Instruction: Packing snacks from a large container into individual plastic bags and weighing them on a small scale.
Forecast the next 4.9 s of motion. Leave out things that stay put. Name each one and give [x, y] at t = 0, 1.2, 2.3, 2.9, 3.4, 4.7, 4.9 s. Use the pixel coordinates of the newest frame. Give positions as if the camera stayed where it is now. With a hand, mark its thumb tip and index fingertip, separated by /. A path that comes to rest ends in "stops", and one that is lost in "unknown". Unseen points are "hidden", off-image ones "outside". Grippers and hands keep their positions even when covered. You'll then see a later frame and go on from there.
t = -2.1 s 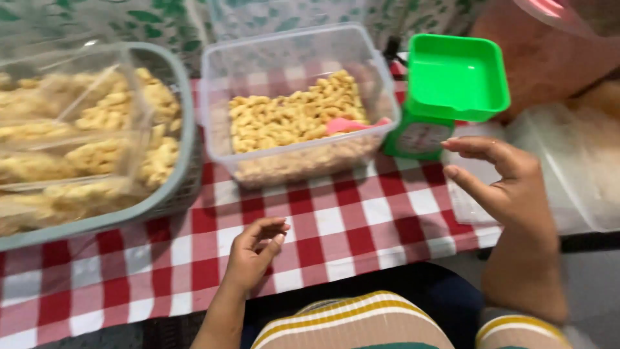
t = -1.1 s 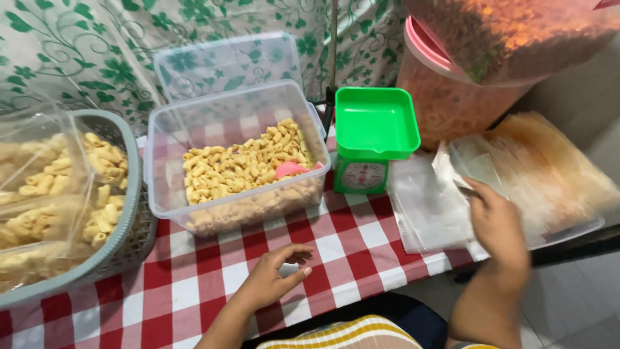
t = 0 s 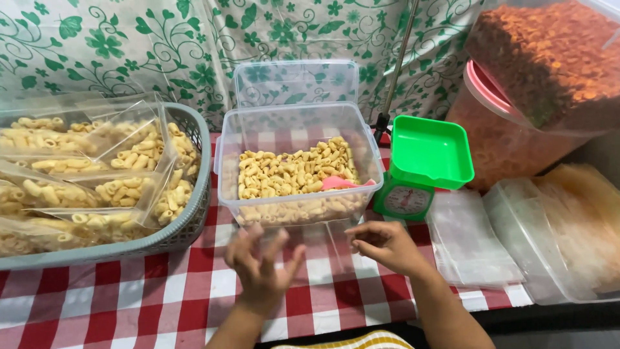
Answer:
clear plastic bag: [312, 250] [290, 249] [290, 249] [289, 248] [290, 248] [287, 253] [294, 251]
left hand: [301, 247]/[281, 237] [328, 261]/[310, 259] [326, 264]/[306, 264] [324, 262]/[307, 264] [323, 263]/[303, 267] [339, 281]/[329, 246] [341, 278]/[332, 251]
right hand: [354, 245]/[346, 235] [326, 267]/[318, 249] [325, 274]/[314, 249] [324, 269]/[314, 249] [323, 266]/[311, 252] [327, 249]/[319, 237] [319, 259]/[316, 237]

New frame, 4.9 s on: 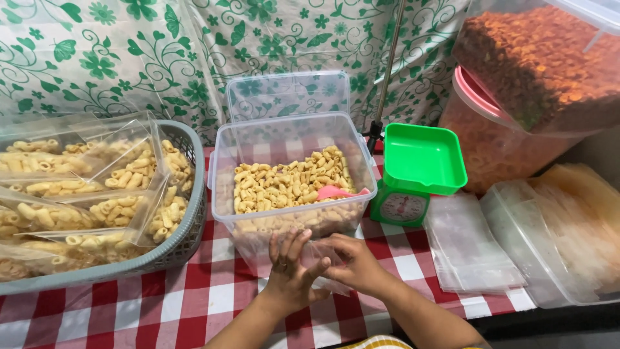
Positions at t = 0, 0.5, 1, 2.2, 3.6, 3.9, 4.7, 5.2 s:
clear plastic bag: [289, 263] [289, 257] [289, 258] [287, 262] [303, 256] [302, 258] [300, 259] [297, 263]
left hand: [338, 289]/[326, 261] [332, 279]/[306, 233] [337, 279]/[312, 230] [329, 264]/[336, 238] [257, 269]/[245, 248] [252, 268]/[241, 249] [250, 267]/[248, 261] [246, 267]/[240, 263]
right hand: [315, 270]/[311, 248] [336, 247]/[341, 234] [328, 259]/[340, 246] [316, 271]/[315, 253] [336, 282]/[327, 236] [334, 283]/[326, 239] [332, 284]/[324, 240] [329, 287]/[319, 244]

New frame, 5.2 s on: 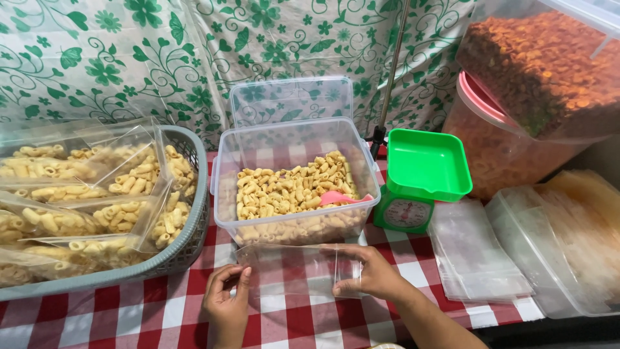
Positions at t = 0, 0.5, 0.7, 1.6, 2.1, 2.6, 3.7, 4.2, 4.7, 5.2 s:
clear plastic bag: [299, 269] [301, 269] [300, 271] [303, 269] [310, 269] [304, 270] [300, 272] [307, 267] [309, 272] [314, 271]
left hand: [248, 274]/[242, 269] [251, 272]/[248, 270] [252, 271]/[250, 265] [252, 277]/[251, 287] [251, 282]/[244, 291] [240, 279]/[238, 269] [229, 285]/[228, 270] [255, 284]/[255, 283] [264, 291]/[254, 303] [258, 290]/[259, 282]
right hand: [332, 295]/[321, 250] [332, 295]/[322, 250] [333, 297]/[323, 251] [334, 283]/[327, 251] [339, 296]/[328, 243] [340, 296]/[328, 247] [337, 296]/[327, 247] [342, 293]/[333, 245] [344, 297]/[334, 245] [351, 293]/[340, 245]

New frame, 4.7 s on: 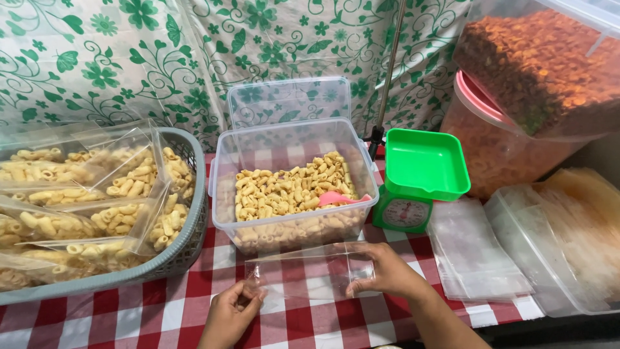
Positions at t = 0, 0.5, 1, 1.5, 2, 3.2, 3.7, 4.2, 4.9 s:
clear plastic bag: [309, 272] [314, 272] [318, 282] [319, 284] [316, 278] [308, 280] [315, 277] [321, 282] [322, 270]
left hand: [264, 293]/[254, 304] [258, 291]/[259, 283] [261, 301]/[256, 288] [250, 297]/[254, 294] [250, 291]/[251, 282] [246, 275]/[251, 274] [247, 284]/[252, 270] [260, 297]/[258, 291] [259, 292]/[260, 278]
right hand: [344, 298]/[333, 246] [351, 293]/[340, 246] [360, 292]/[342, 255] [360, 294]/[341, 255] [357, 290]/[340, 250] [348, 299]/[334, 252] [357, 293]/[342, 248] [362, 292]/[347, 263] [362, 283]/[352, 246]

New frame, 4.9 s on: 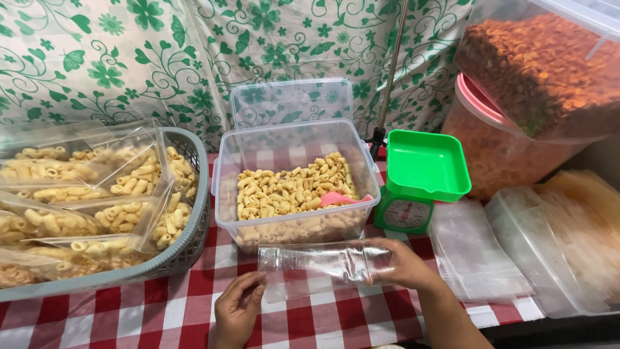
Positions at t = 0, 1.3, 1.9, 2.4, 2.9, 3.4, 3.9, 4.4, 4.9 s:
clear plastic bag: [324, 269] [321, 269] [321, 274] [323, 274] [318, 276] [317, 276] [317, 276] [317, 270] [293, 219]
left hand: [261, 290]/[262, 276] [268, 287]/[262, 294] [269, 296]/[259, 301] [270, 293]/[261, 287] [259, 284]/[263, 272] [257, 285]/[262, 271] [257, 285]/[261, 270] [286, 304]/[253, 279] [344, 248]/[344, 232]
right hand: [363, 282]/[353, 245] [355, 291]/[347, 246] [356, 294]/[345, 248] [357, 294]/[346, 247] [354, 297]/[342, 250] [354, 297]/[342, 250] [353, 299]/[341, 251] [356, 295]/[342, 242] [337, 265]/[341, 205]

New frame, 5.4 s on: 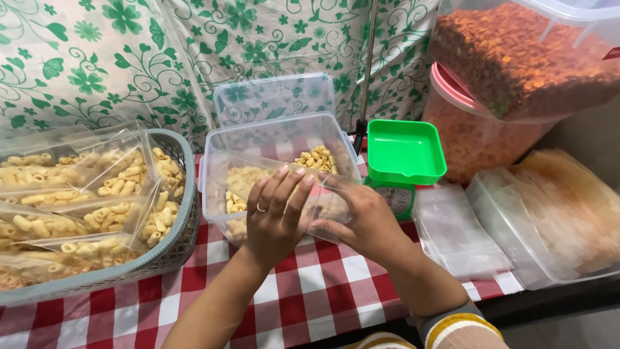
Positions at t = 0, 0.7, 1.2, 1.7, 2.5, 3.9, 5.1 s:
clear plastic bag: [279, 189] [237, 171] stops
left hand: [321, 203]/[313, 178] [268, 186]/[213, 159] [265, 183]/[218, 148] [265, 189]/[221, 153] stops
right hand: [310, 226]/[318, 177] [322, 170]/[319, 151] [313, 188]/[319, 180] [311, 189]/[319, 185] stops

